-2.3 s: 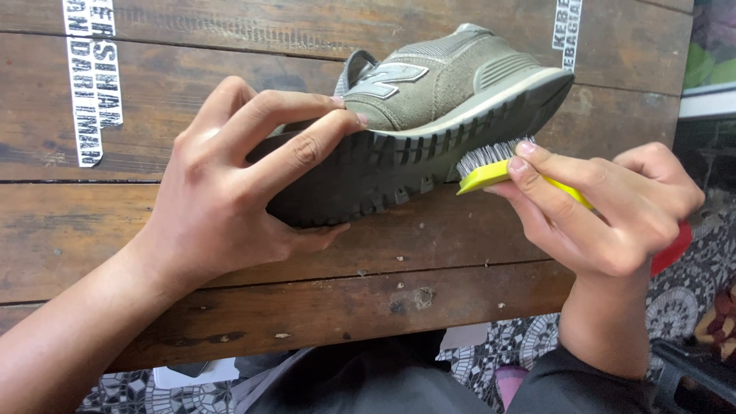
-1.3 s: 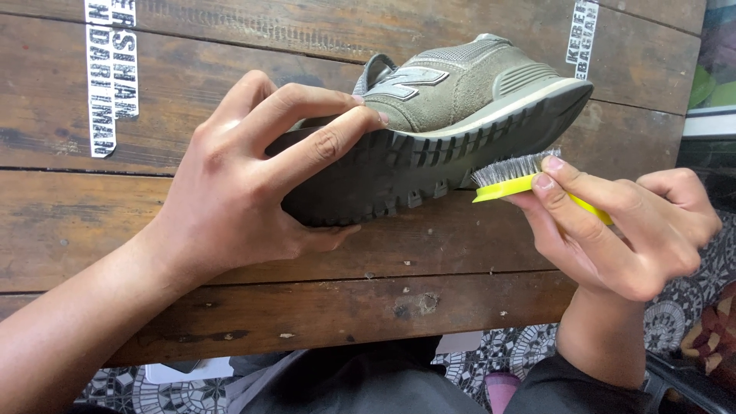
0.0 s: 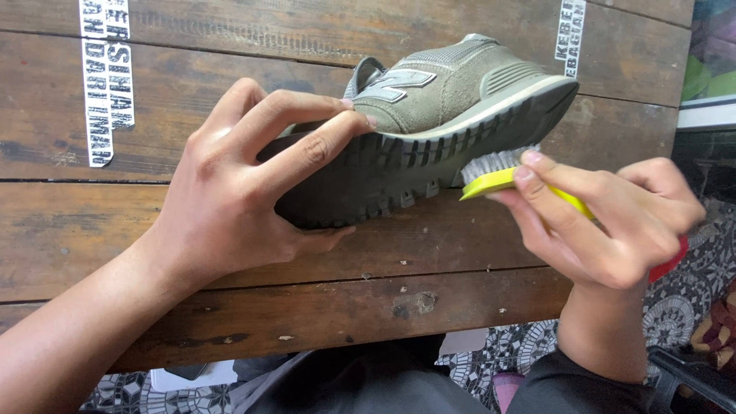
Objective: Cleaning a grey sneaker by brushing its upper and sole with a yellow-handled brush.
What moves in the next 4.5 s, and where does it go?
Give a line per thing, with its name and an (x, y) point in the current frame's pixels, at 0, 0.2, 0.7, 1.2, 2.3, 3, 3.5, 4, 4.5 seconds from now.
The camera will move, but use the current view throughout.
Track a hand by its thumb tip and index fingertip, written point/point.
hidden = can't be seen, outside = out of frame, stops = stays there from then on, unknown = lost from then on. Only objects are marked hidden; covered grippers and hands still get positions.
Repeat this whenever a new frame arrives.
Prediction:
grey sneaker: (416, 131) (416, 134) (420, 133) (421, 134) (425, 139) stops
yellow-handled brush: (523, 178) (532, 169) (526, 175) (519, 182) (526, 175) (537, 173) (535, 186) (539, 173) (544, 168)
left hand: (351, 196)/(362, 121) (353, 197)/(359, 124) (356, 197)/(360, 124) (358, 197)/(361, 126) (369, 202)/(364, 132) (349, 206)/(353, 124) (333, 199)/(355, 124) (347, 200)/(356, 123) (350, 204)/(357, 122)
right hand: (489, 176)/(519, 169) (492, 171)/(524, 164) (486, 175)/(522, 165) (475, 179)/(516, 163) (504, 152)/(532, 147) (543, 148)/(529, 152) (531, 175)/(523, 153) (540, 176)/(529, 142) (545, 154)/(535, 137)

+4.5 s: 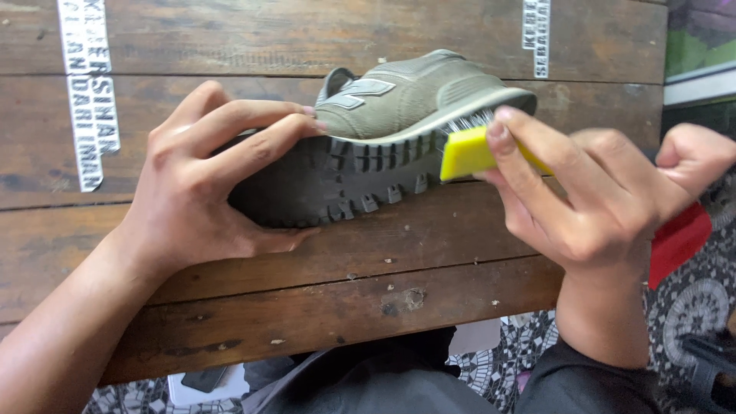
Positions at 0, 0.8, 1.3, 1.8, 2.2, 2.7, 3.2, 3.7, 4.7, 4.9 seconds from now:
grey sneaker: (382, 138) (383, 139) (383, 141) (383, 142) (385, 141) (403, 128) (413, 130) (415, 128) (355, 98) (351, 101)
yellow-handled brush: (495, 151) (510, 160) (544, 153) (521, 157) (530, 144) (492, 155) (521, 128) (489, 154) (466, 141) (464, 145)
left hand: (318, 205)/(311, 125) (321, 201)/(312, 129) (328, 202)/(314, 131) (326, 203)/(314, 132) (323, 203)/(313, 132) (356, 222)/(313, 112) (354, 236)/(339, 150) (361, 237)/(335, 152) (308, 215)/(316, 178) (314, 221)/(313, 175)
right hand: (493, 137)/(482, 122) (489, 152)/(489, 131) (528, 158)/(531, 128) (497, 146)/(505, 128) (482, 135)/(519, 121) (468, 153)/(520, 123) (490, 128)/(541, 112) (462, 150)/(511, 131) (440, 141)/(479, 120) (438, 146)/(475, 123)

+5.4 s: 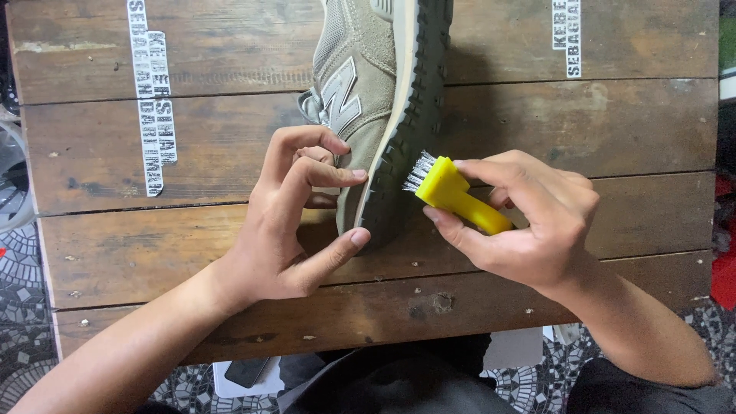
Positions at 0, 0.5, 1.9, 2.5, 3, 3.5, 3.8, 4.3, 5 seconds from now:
grey sneaker: (384, 103) (381, 108) (386, 105) (396, 103) (401, 109) stops
yellow-handled brush: (455, 197) (459, 180) (444, 200) (449, 190) (450, 192) (452, 193) (455, 187) (611, 169) (533, 135)
left hand: (366, 230)/(357, 181) (377, 240)/(369, 186) (373, 240)/(376, 175) (376, 241)/(380, 175) (379, 241)/(383, 175) (376, 242)/(381, 175) (377, 242)/(382, 176) (374, 236)/(377, 177) (365, 227)/(367, 168)
right hand: (430, 199)/(464, 168) (433, 183)/(465, 149) (425, 204)/(450, 169) (425, 209)/(447, 172) (424, 214)/(446, 174) (428, 214)/(449, 171) (430, 205)/(453, 167) (568, 177)/(631, 126) (523, 170)/(550, 153)

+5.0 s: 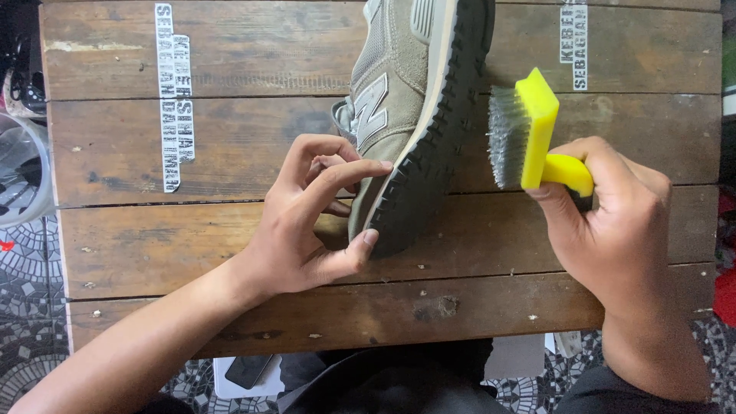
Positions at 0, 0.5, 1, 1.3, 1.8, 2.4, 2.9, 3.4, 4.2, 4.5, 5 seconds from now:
yellow-handled brush: (541, 144) (442, 213) (443, 204) (424, 222) (458, 171) (446, 185) (429, 225) (405, 243) (416, 228) (497, 141) (499, 126)
left hand: (377, 228)/(381, 170) (374, 229)/(382, 175) (364, 229)/(376, 177) (355, 221)/(373, 173) (350, 218)/(368, 169) (346, 217)/(370, 170) (351, 220)/(371, 173) (339, 195)/(369, 172) (344, 190)/(370, 175) (351, 199)/(372, 177) (362, 220)/(373, 177)
right hand: (531, 177)/(557, 162) (487, 227)/(506, 205) (480, 228)/(508, 206) (458, 239)/(480, 225) (476, 210)/(500, 194) (467, 216)/(496, 207) (458, 253)/(485, 238) (444, 258)/(474, 241) (452, 241)/(483, 234) (517, 181)/(539, 181) (519, 166)/(538, 165)

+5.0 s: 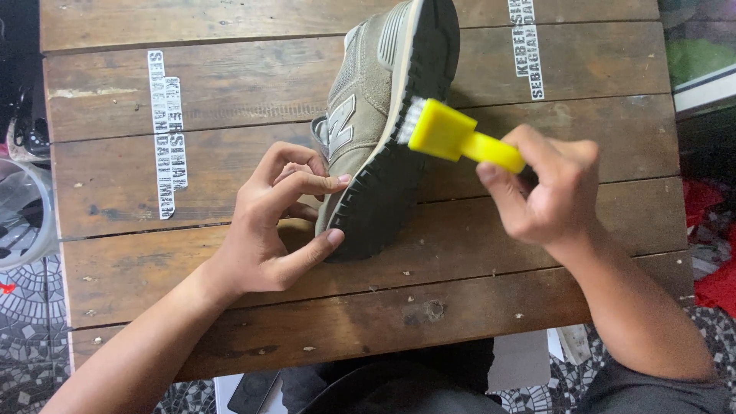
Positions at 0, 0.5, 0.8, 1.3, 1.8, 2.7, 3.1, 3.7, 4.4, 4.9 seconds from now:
yellow-handled brush: (460, 136) (475, 111) (411, 210) (465, 115) (440, 178) (480, 104) (430, 174) (426, 181) (445, 161) (435, 173)
left hand: (340, 228)/(348, 188) (359, 246)/(346, 188) (353, 245)/(347, 184) (349, 237)/(344, 182) (334, 233)/(335, 179) (332, 230)/(328, 167) (316, 226)/(326, 165) (321, 239)/(339, 172) stops
right hand: (480, 169)/(501, 169) (492, 141)/(518, 139) (441, 230)/(460, 211) (483, 150)/(503, 145) (464, 193)/(481, 178) (493, 134)/(517, 134) (454, 190)/(474, 178) (451, 199)/(470, 184) (468, 176)/(489, 167) (460, 191)/(478, 179)

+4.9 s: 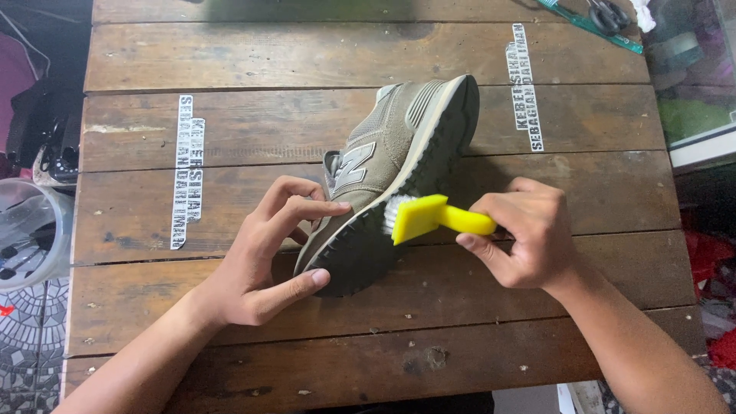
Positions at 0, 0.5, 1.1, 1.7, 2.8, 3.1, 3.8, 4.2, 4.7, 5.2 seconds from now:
yellow-handled brush: (437, 215) (483, 157) (479, 155) (459, 179) (471, 159) (500, 121) (458, 168) (460, 165) (432, 216) (414, 232)
left hand: (324, 275)/(345, 214) (325, 274)/(344, 212) (324, 275)/(344, 213) (324, 274)/(344, 213) (324, 272)/(344, 210) (323, 271)/(343, 211) (321, 270)/(341, 213) (322, 269)/(340, 213) (303, 265)/(334, 203) (299, 259)/(332, 202)
right hand: (461, 234)/(479, 222) (500, 188)/(516, 186) (497, 186)/(513, 186) (480, 205)/(499, 194) (486, 197)/(501, 184) (511, 157)/(526, 156) (479, 194)/(491, 184) (481, 191)/(494, 182) (459, 232)/(472, 215) (442, 249)/(462, 236)

